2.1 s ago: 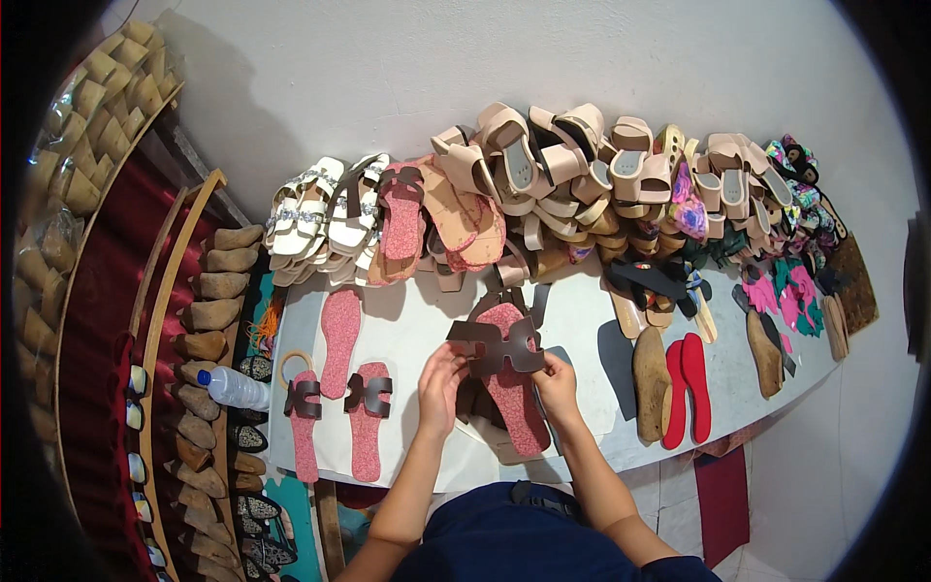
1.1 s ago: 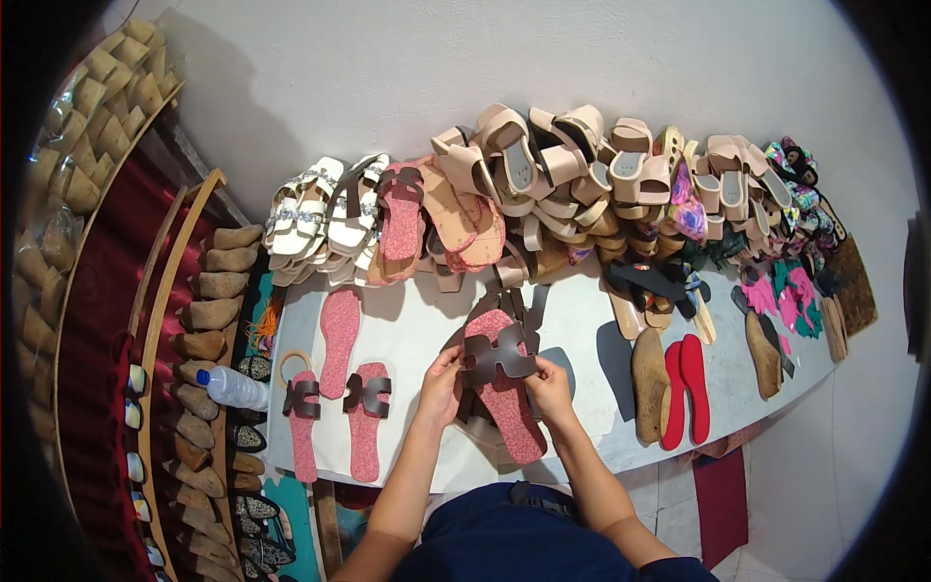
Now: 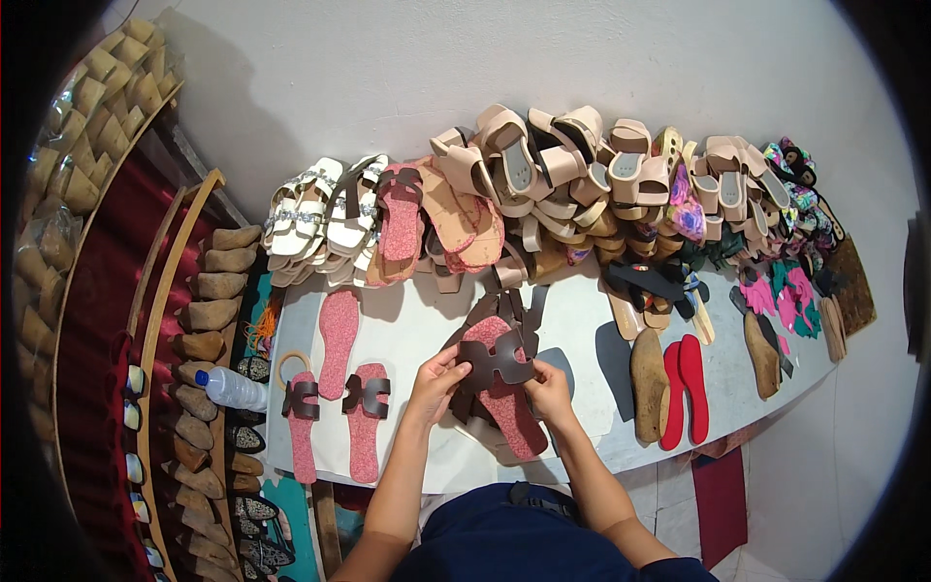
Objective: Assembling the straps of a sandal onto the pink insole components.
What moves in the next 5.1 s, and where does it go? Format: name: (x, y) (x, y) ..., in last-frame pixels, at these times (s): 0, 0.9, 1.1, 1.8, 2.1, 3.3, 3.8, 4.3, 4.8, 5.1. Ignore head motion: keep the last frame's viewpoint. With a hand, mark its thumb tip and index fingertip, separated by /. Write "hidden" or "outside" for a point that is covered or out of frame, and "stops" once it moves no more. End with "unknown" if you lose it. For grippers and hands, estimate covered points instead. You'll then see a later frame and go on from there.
pink speckled insole: (505, 390) (531, 386) (550, 386) (527, 383) (518, 383) (519, 386) (518, 380) stops
dark brown H-shaped strap: (496, 361) (528, 332) (555, 337) (526, 337) (510, 346) stops
left hand: (465, 362)/(471, 345) (450, 361)/(470, 349) (469, 368)/(485, 358) (507, 385)/(502, 360) (477, 375)/(478, 364) (485, 377)/(489, 370) (488, 377)/(492, 368) (474, 377)/(480, 368) (481, 379)/(485, 368) (484, 372)/(492, 363)
right hand: (517, 374)/(512, 370) (536, 360)/(522, 355) (554, 352)/(521, 351) (542, 360)/(541, 343) (537, 361)/(539, 345) (533, 356)/(532, 343) (537, 362)/(542, 340) stops

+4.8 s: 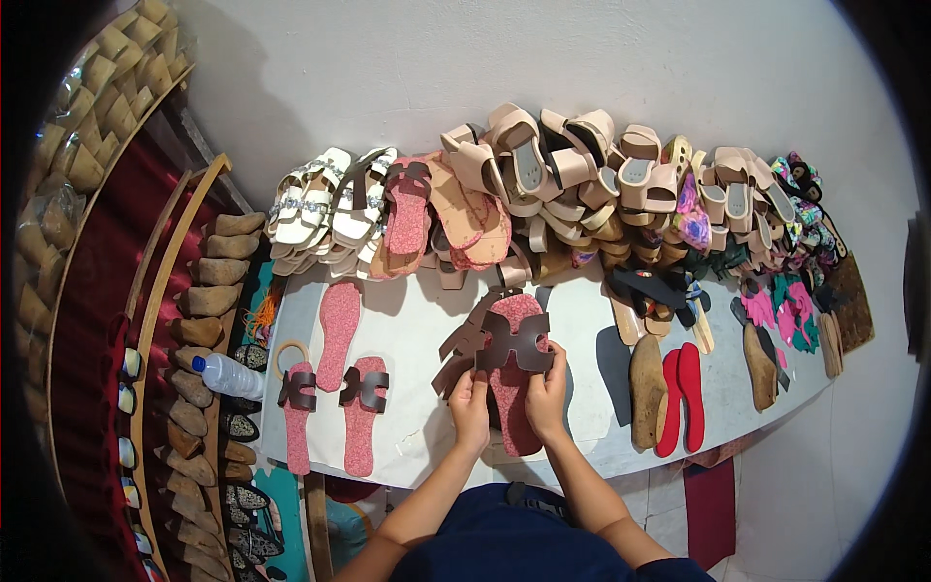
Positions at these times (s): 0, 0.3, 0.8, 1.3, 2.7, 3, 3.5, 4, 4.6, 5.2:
pink speckled insole: (515, 375) (519, 374) (520, 373) (511, 385) (513, 400) (515, 400) (519, 397) (516, 396) (507, 388) (507, 385)
dark brown H-shaped strap: (514, 343) (518, 339) (520, 338) (499, 356) (504, 384) (505, 384) (510, 380) (507, 379) (500, 362) (501, 360)
left hand: (483, 376)/(487, 366) (487, 369)/(495, 361) (493, 373)/(493, 348) (473, 358)/(474, 322) (464, 382)/(488, 352) (469, 380)/(485, 360) (469, 377)/(476, 365) (466, 381)/(464, 361) (476, 375)/(480, 357) (477, 368)/(485, 355)
right hand: (538, 362)/(543, 342) (541, 360)/(546, 338) (538, 357)/(545, 337) (527, 366)/(527, 346) (523, 386)/(518, 362) (526, 384)/(519, 362) (530, 382)/(525, 360) (530, 380)/(524, 358) (522, 371)/(522, 349) (526, 367)/(529, 349)

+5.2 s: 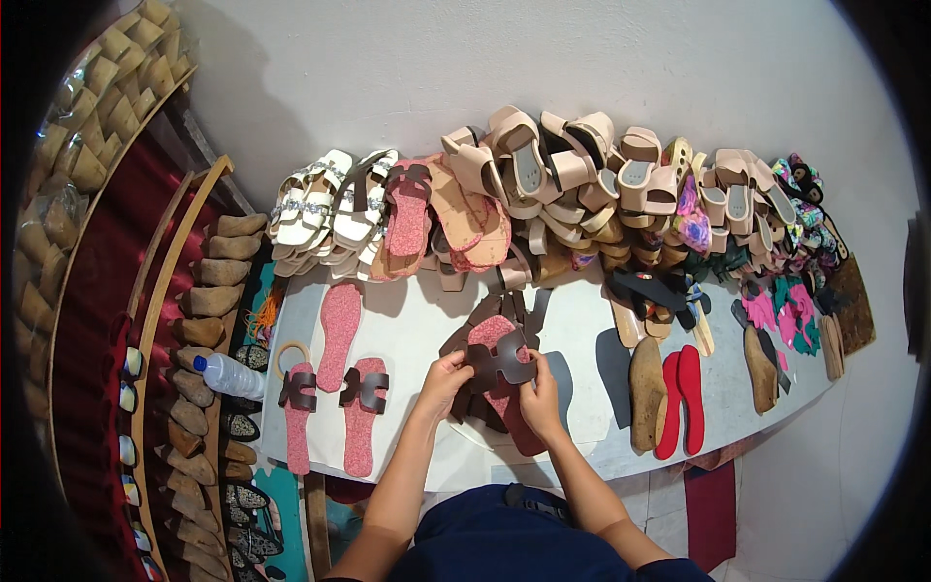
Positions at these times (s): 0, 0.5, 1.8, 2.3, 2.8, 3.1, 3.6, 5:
pink speckled insole: (505, 387) (491, 389) (476, 417) (477, 416) (474, 416) (477, 418) (480, 416) (458, 421)
dark brown H-shaped strap: (499, 362) (489, 358) (474, 383) (473, 387) (478, 383) (481, 381) (487, 382) (458, 389)
left hand: (476, 371)/(483, 357) (453, 356)/(476, 347) (454, 371)/(477, 374) (441, 372)/(479, 372) (440, 376)/(484, 370) (445, 392)/(485, 390) (459, 411)/(465, 411) (438, 411)/(441, 402)
right hand: (524, 370)/(527, 352) (510, 375)/(510, 359) (479, 405)/(476, 355) (477, 406)/(473, 363) (530, 373)/(526, 349) (505, 405)/(513, 378) (508, 409)/(512, 384) (474, 409)/(468, 402)

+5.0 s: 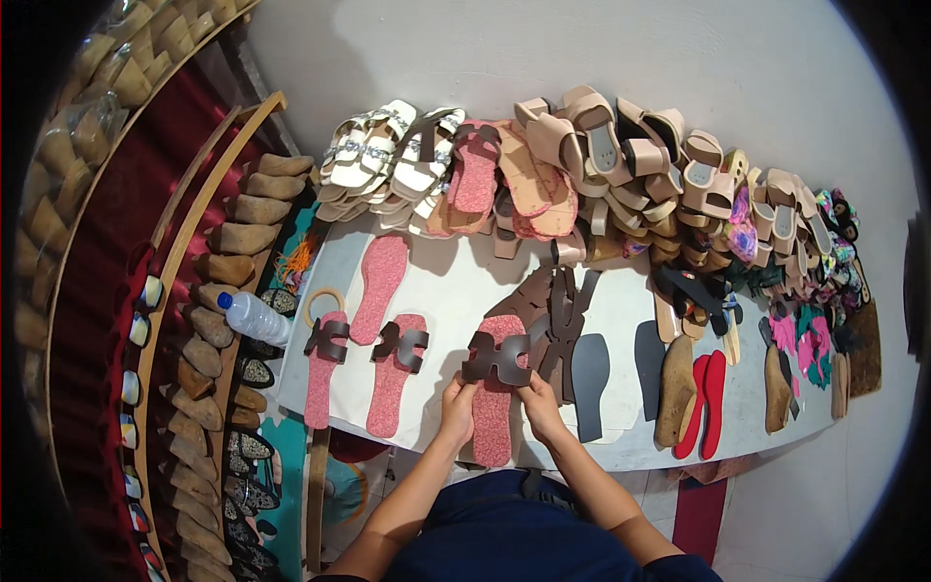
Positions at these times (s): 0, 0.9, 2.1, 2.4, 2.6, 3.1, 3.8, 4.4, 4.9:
pink speckled insole: (495, 391) (451, 387) (440, 373) stops
dark brown H-shaped strap: (498, 358) (460, 350) (448, 341) stops
pink speckled insole: (378, 288) (378, 288) (382, 283) (384, 285) (393, 284) (478, 314) (500, 342) (494, 353) (501, 351)
dark brown H-shaped strap: hidden hidden hidden hidden hidden hidden hidden (551, 318) (588, 314)
left hand: (475, 378)/(479, 369) (389, 390)/(392, 379) (367, 277)/(378, 289) (355, 264)/(373, 275) (369, 269)/(388, 285) (443, 301)/(445, 304) (479, 317)/(513, 317) (480, 332)/(511, 338) (486, 332)/(517, 339)
right hand: (513, 381)/(507, 373) (448, 401)/(468, 387) (375, 309)/(400, 290) (365, 297)/(407, 285) (385, 288)/(402, 291) (497, 330)/(468, 326) (565, 330)/(570, 304) (551, 339)/(563, 327) (603, 302)/(611, 293)

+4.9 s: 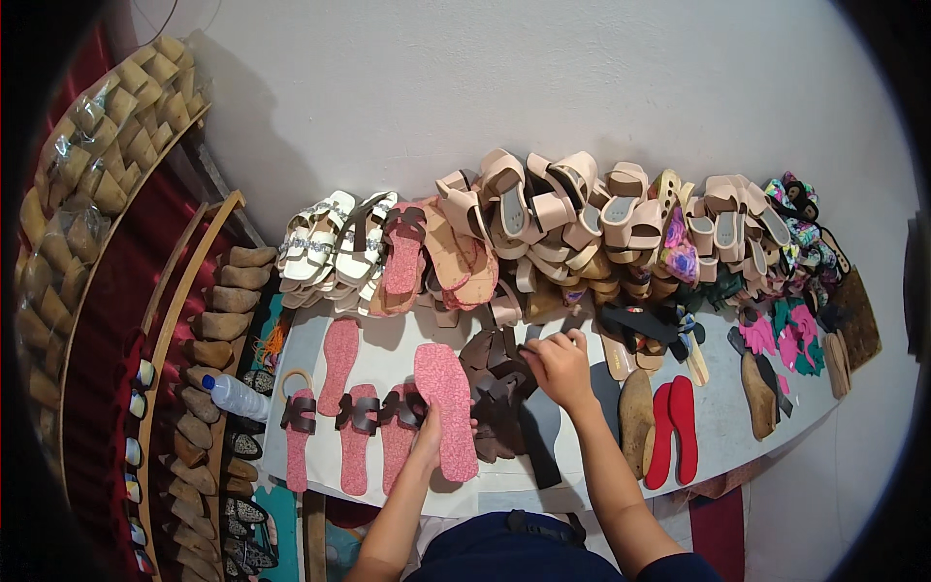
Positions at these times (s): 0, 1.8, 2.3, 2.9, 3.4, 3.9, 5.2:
pink speckled insole: (448, 412) (485, 426) (487, 426) (488, 427) (491, 427) (493, 427) (484, 421)
dark brown H-shaped strap: (512, 371) (478, 396) (483, 396) (484, 403) (487, 403) (489, 404) (476, 394)
left hand: (431, 396)/(465, 399) (470, 416)/(509, 419) (468, 413)/(511, 421) (471, 414)/(509, 424) (476, 414)/(510, 421) (475, 415)/(511, 422) (464, 407)/(502, 414)
right hand: (527, 357)/(532, 348) (535, 374)/(541, 374) (537, 376)/(540, 372) (520, 392)/(514, 379) (515, 402)/(512, 380) (518, 402)/(516, 377) (521, 415)/(518, 393)

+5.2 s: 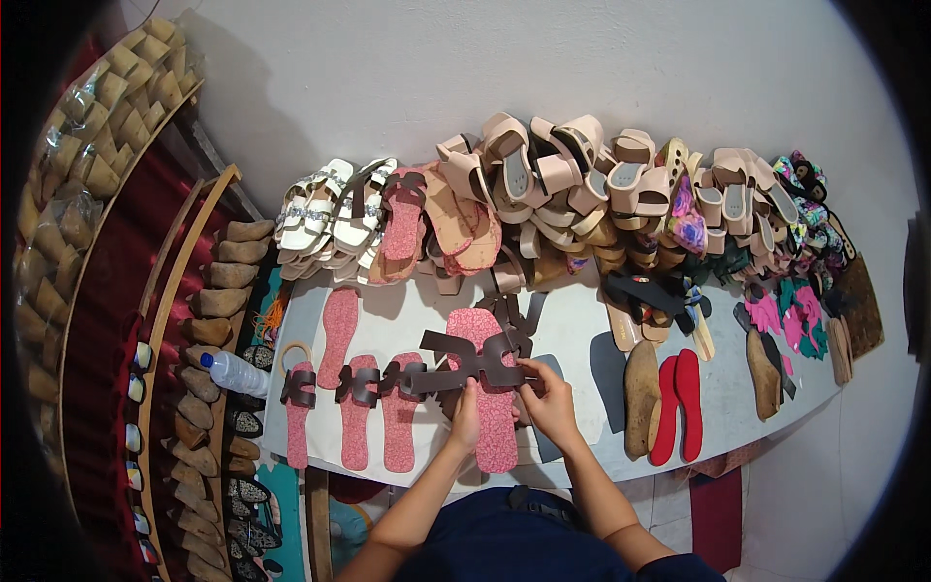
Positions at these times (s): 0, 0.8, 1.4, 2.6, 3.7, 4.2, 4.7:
pink speckled insole: (487, 391) (490, 392) (497, 391) (498, 392) (503, 390) (518, 378) (512, 380)
dark brown H-shaped strap: (479, 364) (481, 368) (494, 367) (492, 371) (503, 372) (515, 364) (513, 357)
left hand: (466, 378)/(506, 384) (469, 379)/(504, 382) (480, 382)/(509, 380) (483, 381)/(506, 376) (489, 383)/(508, 389) (464, 383)/(472, 382) (488, 390)/(474, 368)
right hand: (525, 386)/(522, 362) (516, 393)/(515, 366) (520, 386)/(517, 374) (522, 389)/(514, 381) (525, 394)/(521, 385) (539, 386)/(534, 378) (534, 385)/(527, 384)

